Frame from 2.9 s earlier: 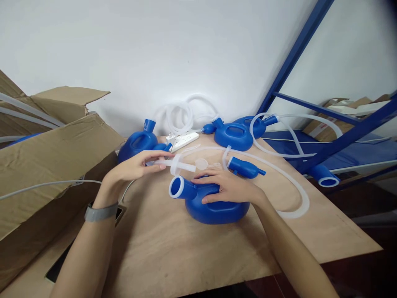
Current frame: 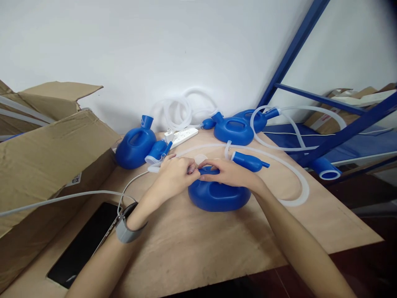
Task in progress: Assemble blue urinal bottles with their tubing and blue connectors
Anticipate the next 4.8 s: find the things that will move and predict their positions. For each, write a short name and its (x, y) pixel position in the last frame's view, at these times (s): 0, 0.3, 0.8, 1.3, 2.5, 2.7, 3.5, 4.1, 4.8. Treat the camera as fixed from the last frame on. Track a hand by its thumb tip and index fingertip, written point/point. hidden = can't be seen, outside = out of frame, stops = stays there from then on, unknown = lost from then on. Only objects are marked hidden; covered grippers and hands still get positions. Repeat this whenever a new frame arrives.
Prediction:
blue urinal bottle: (218, 194) (219, 194) (219, 194) (218, 191) (231, 191) stops
translucent tube with white cap: (272, 156) (272, 157) (273, 157) (271, 158) (285, 159) (275, 156) (264, 153) (267, 159) (261, 154)
blue connector cup with hook: (248, 161) (248, 161) (248, 161) (247, 161) (155, 143) (148, 144) (147, 154) (142, 158) (144, 159)
left hand: (195, 170)/(188, 176) (196, 169)/(188, 176) (196, 169)/(189, 174) (187, 191)/(192, 164) (178, 154)/(173, 131) (168, 159)/(165, 137) (158, 168)/(161, 151) (153, 169)/(154, 151) (157, 171)/(157, 153)
right hand: (199, 177)/(196, 169) (199, 177)/(192, 173) (198, 175)/(192, 173) (241, 165)/(245, 150) (227, 141)/(231, 138) (231, 160)/(231, 153) (212, 158)/(194, 146) (210, 158)/(206, 153) (213, 163)/(207, 159)

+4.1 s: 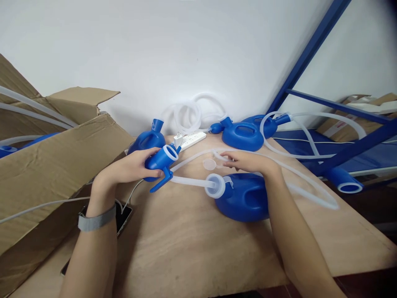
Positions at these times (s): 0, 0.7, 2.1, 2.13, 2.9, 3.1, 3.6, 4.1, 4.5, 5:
blue connector cup with hook: (160, 161) (162, 162) (175, 145) (175, 145) (180, 147) (180, 147) (178, 145) (177, 143) (179, 143) (174, 145)
translucent round lid with strap: (210, 165) (209, 164) (178, 120) (178, 120) (185, 134) (185, 134) (182, 131) (179, 130) (177, 129) (171, 126)
left hand: (166, 172)/(165, 154) (169, 175)/(168, 156) (167, 135)/(163, 113) (168, 136)/(164, 113) (196, 158)/(175, 115) (195, 157)/(178, 125) (194, 154)/(173, 124) (193, 149)/(170, 120) (193, 147)/(174, 121) (190, 149)/(168, 122)
right hand: (220, 163)/(216, 158) (222, 168)/(216, 164) (205, 143)/(198, 149) (205, 143)/(198, 149) (214, 147)/(205, 142) (213, 148)/(204, 146) (206, 152)/(190, 132) (201, 154)/(184, 134) (200, 154)/(188, 136) (197, 146)/(197, 149)

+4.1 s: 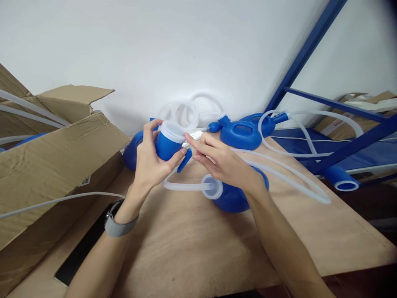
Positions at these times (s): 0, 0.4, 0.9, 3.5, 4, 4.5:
blue connector cup with hook: (169, 144) (169, 144) (164, 147) (152, 155) (152, 152) (152, 150)
translucent round lid with strap: (173, 130) (171, 128) (165, 126) (149, 143) (150, 138) (149, 137)
left hand: (189, 149)/(165, 119) (188, 147)/(168, 120) (185, 149)/(161, 122) (179, 146)/(139, 127) unknown
right hand: (196, 154)/(178, 134) (195, 154)/(182, 136) (192, 146)/(191, 149) (182, 156)/(171, 146) (184, 152)/(174, 143) (185, 153)/(178, 135)

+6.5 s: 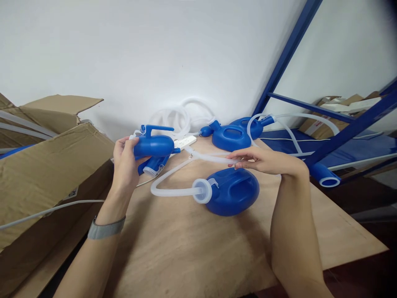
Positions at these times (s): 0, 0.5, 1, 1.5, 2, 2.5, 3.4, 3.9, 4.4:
translucent tube with white cap: (233, 162) (231, 164) (231, 159) (212, 153) (217, 151) (219, 150) (284, 166) (287, 166) (288, 163)
blue connector cup with hook: (154, 147) (155, 148) (154, 150) (157, 140) (151, 146) (155, 152) (161, 154) (161, 155) (154, 150)
translucent round lid with strap: (133, 142) (133, 141) (138, 148) (144, 155) (130, 155) (130, 155) (128, 154) (124, 155) (111, 152)
left hand: (138, 137)/(134, 139) (137, 135)/(135, 139) (138, 137)/(140, 140) (143, 138)/(143, 142) (137, 141)/(136, 140) (138, 145)/(141, 142) (152, 142)/(142, 142) (156, 142)/(143, 147) (145, 141)/(130, 143)
right hand: (233, 166)/(222, 161) (232, 167)/(222, 164) (231, 163)/(220, 155) (207, 159)/(192, 144) (213, 153)/(204, 147) (220, 151)/(206, 144) (206, 158)/(195, 150) (202, 161)/(189, 154) (197, 155)/(186, 140)

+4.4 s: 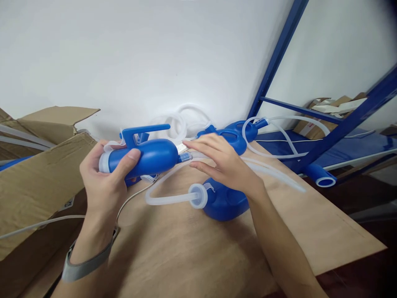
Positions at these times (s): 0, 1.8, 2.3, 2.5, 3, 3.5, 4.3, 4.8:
blue urinal bottle: (225, 200) (225, 200) (225, 200) (225, 200) (225, 200) (225, 200) (224, 205) (223, 212)
translucent tube with white cap: (267, 168) (252, 148) (252, 148) (252, 148) (252, 150) (250, 152) (250, 162) (259, 175)
blue connector cup with hook: (148, 158) hidden (150, 152) (151, 152) (151, 154) (154, 154) (164, 155) (188, 175)
translucent round lid with strap: (105, 161) hidden (113, 164) (114, 163) (114, 164) (117, 165) (137, 157) hidden
right hand: (190, 161)/(179, 147) (188, 145)/(182, 155) (188, 144)/(181, 156) (185, 146)/(181, 156) (184, 149)/(185, 162) (182, 151)/(186, 165) (211, 206)/(194, 182) (201, 218)/(185, 193)

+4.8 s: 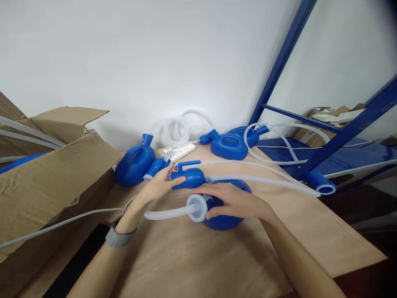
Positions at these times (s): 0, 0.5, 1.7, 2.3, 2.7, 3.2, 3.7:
blue urinal bottle: (226, 214) (233, 216) (289, 193) (257, 183) stops
translucent tube with white cap: (261, 180) (262, 183) (237, 157) (230, 176) stops
blue connector cup with hook: (189, 178) (186, 187) (215, 159) stops
left hand: (187, 176)/(182, 170) (183, 189)/(181, 179) (178, 182)/(175, 174) (200, 196)/(196, 180) (200, 197)/(197, 186) stops
right hand: (203, 219)/(188, 194) (208, 217)/(209, 197) (264, 176)/(274, 154) (261, 134)/(256, 134) (207, 134)/(214, 119) (201, 139)/(206, 127) (194, 142)/(192, 134)

